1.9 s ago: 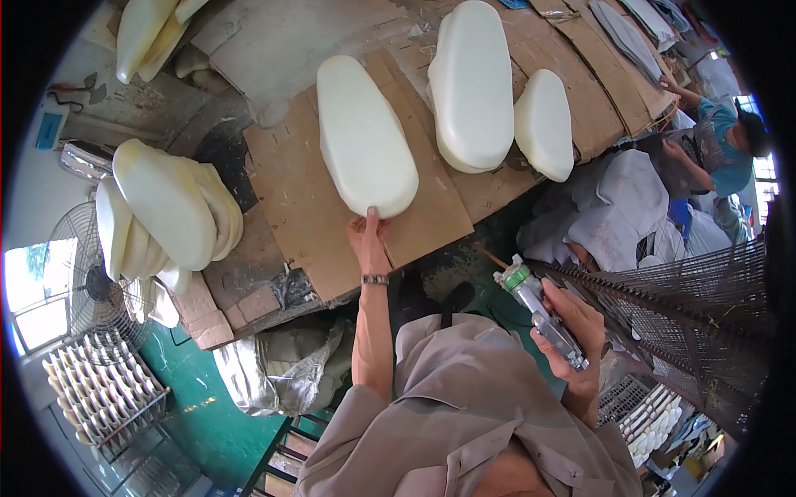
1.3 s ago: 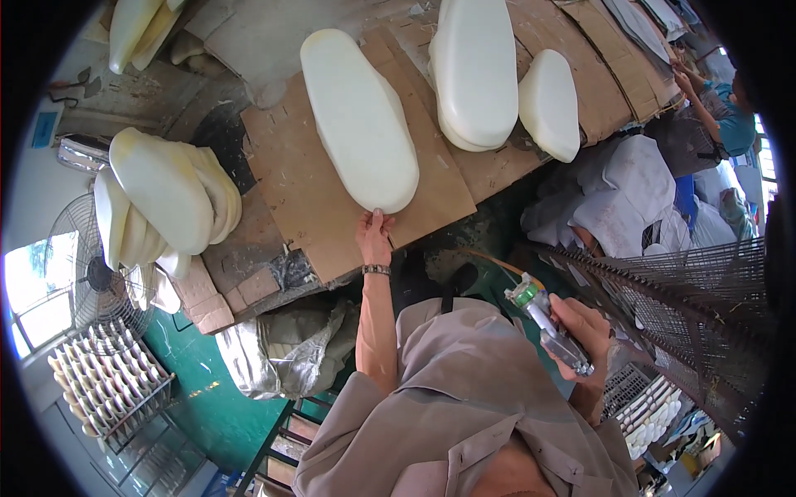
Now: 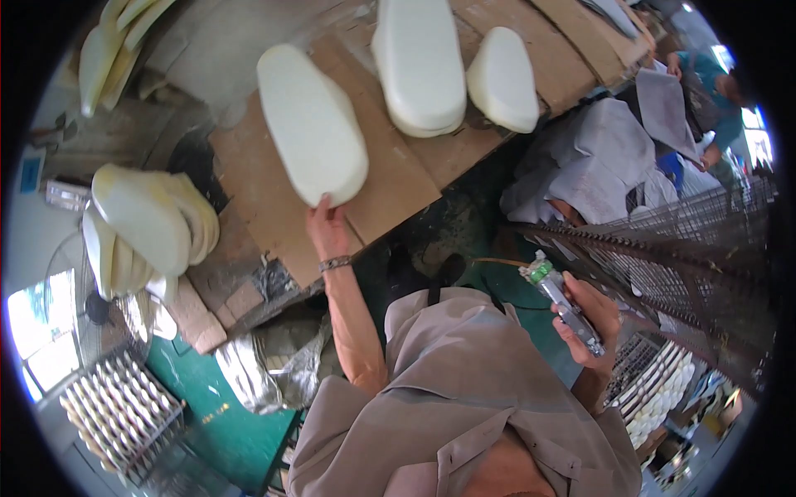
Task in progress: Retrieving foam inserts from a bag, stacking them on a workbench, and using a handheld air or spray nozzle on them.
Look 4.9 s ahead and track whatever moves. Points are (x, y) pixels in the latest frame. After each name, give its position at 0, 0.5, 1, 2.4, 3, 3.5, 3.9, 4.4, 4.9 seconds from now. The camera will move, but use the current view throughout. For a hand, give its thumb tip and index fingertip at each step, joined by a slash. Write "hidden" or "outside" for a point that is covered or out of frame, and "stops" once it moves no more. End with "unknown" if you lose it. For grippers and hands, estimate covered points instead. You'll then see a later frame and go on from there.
metal spray gun with green collar: (560, 302) (546, 316) (543, 323) (510, 308) (527, 327) (539, 305) (526, 314) (515, 312) (531, 318)
white foam insert: (311, 124) (370, 41) (501, 67) (499, 80) stops
white foam insert: hidden (301, 134) (301, 134) (293, 138) (299, 138) (303, 131) (336, 103) (456, 42) (442, 52)
left hand: (325, 197)/(319, 192) (378, 135)/(351, 111) (495, 104)/(486, 98) (340, 228)/(326, 221) (333, 229)/(329, 220) (334, 210)/(329, 205) (326, 201)/(304, 178) (390, 100)/(397, 93) (372, 103)/(377, 101)
right hand: (557, 323)/(563, 276) (545, 339)/(562, 291) (538, 345)/(556, 298) (519, 318)/(508, 266) (537, 344)/(522, 296) (543, 318)/(550, 267) (532, 340)/(544, 285) (508, 339)/(538, 292) (519, 332)/(545, 297)

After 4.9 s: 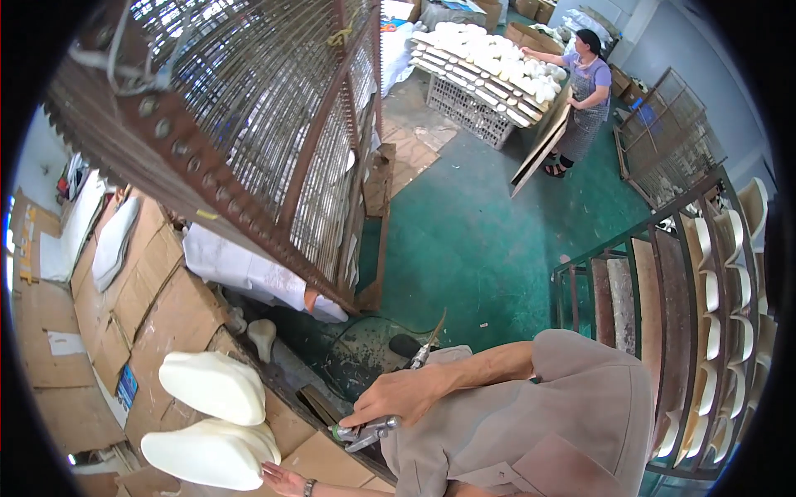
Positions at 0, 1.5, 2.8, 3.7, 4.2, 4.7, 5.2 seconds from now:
metal spray gun with green collar: (363, 434) outside outside stops
white foam insert: (205, 455) outside hidden hidden hidden hidden hidden
woven plastic sack: (522, 480) (522, 480) (522, 480) (531, 484) (534, 476) (552, 477) (543, 473)
left hand: (259, 475)/(257, 467) (491, 452)/(487, 450) (525, 419)/(524, 415) (503, 467)/(502, 463) (561, 471)/(567, 467) (553, 489)/(558, 493) (555, 483)/(558, 484)
right hand: (386, 423)/(342, 421) outside outside (502, 491)/(499, 478) outside outside (546, 482)/(538, 484)

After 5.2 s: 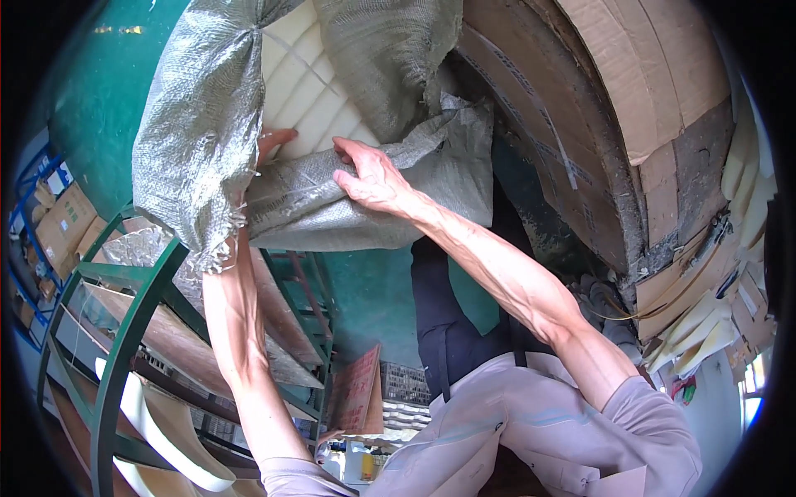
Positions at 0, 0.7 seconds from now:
woven plastic sack: (311, 130) (132, 327)
right hand: (337, 174)/(341, 134) (357, 228)/(339, 189)

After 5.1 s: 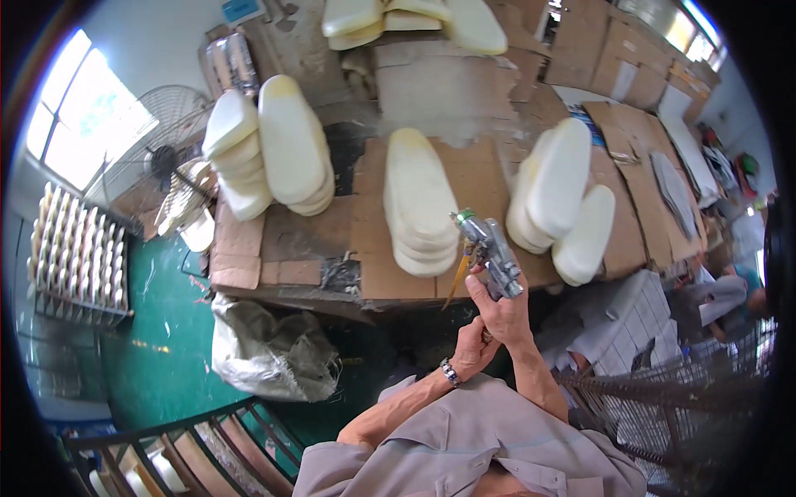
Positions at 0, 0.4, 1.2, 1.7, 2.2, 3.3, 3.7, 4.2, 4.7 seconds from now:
metal spray gun with green collar: (488, 252) (568, 303) (522, 334) (525, 334) (546, 351) (560, 396) (566, 383) (540, 345) (500, 324)
white foam insert with yellowed tip: (419, 189) (434, 193) (422, 213) (421, 212) (421, 212) (422, 215) (416, 214) (420, 198) (310, 122)
left hand: (500, 331)/(494, 320) (451, 243)/(423, 225) (418, 291)/(396, 268) (420, 291)/(397, 268) (407, 293)/(396, 280) (391, 291)/(398, 282) (399, 288)/(399, 283) (430, 232)/(416, 215) (327, 191)/(309, 174)
right hand: (471, 284)/(481, 258) (554, 324)/(558, 297) (513, 355)/(527, 316) (517, 356)/(536, 314) (536, 374)/(553, 340) (553, 423)/(557, 389) (564, 404)/(573, 370) (544, 351)/(545, 323) (509, 338)/(508, 307)

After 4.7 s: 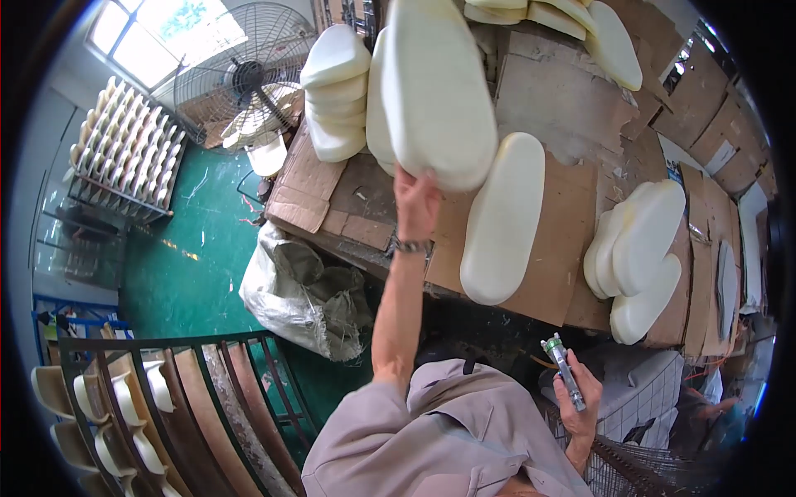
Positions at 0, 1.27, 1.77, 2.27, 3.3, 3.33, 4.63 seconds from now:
metal spray gun with green collar: (563, 370) (580, 387) (578, 436) (583, 455) (604, 440) (605, 440) (551, 403)
white foam insert with yellowed tip: (438, 89) (402, 62) stops
white foam insert: (502, 217) (502, 217) (502, 217) (502, 217) (501, 215) (508, 217) (365, 209)
left hand: (433, 169)/(415, 143) (401, 340)/(400, 336) (402, 358)/(402, 356) (443, 333)/(441, 327) (469, 284)/(466, 275) (472, 283)/(470, 274) (373, 305)/(361, 280)
right hand: (561, 381)/(571, 352) (572, 396)/(595, 369) (577, 441)/(600, 416) (573, 464)/(595, 441) (596, 447)/(617, 422) (597, 447)/(619, 422) (551, 409)/(558, 381)

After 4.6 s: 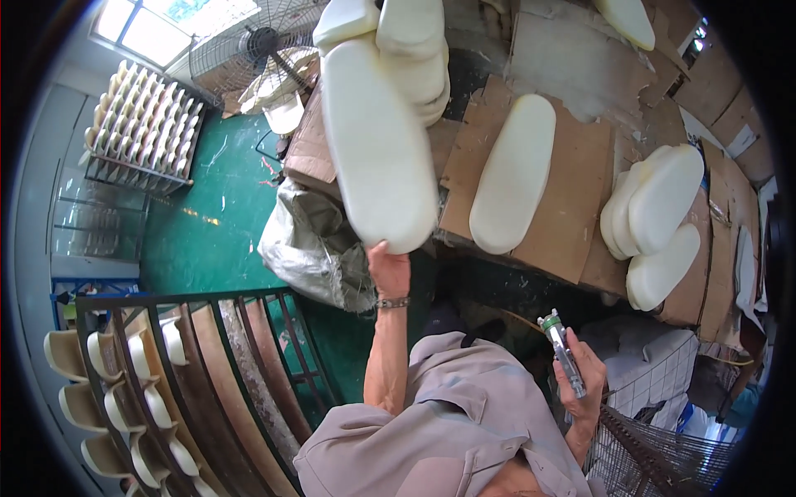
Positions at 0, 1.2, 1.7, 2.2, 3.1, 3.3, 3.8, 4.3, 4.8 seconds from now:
metal spray gun with green collar: (562, 353) (584, 343) (586, 396) (589, 414) (585, 390) (591, 381) (587, 281) (572, 183) (559, 188)
white foam insert: (378, 147) (329, 145) stops
white foam insert: (512, 174) (512, 174) (512, 174) (512, 174) (513, 174) (514, 174) (509, 157) (404, 176) (306, 141)
left hand: (385, 244)/(375, 220) (462, 250)/(462, 248) (415, 310)/(412, 308) (452, 258)/(451, 251) (473, 242)/(470, 238) (472, 242)/(467, 238) (470, 212)/(471, 193) (375, 298)/(375, 264) (332, 213)/(326, 197)
right hand: (561, 361)/(570, 329) (565, 363)/(591, 337) (566, 411)/(591, 382) (568, 431)/(588, 402) (580, 412)/(600, 380) (576, 406)/(597, 372) (578, 300)/(595, 275) (565, 204)/(578, 183) (458, 211)/(459, 190)

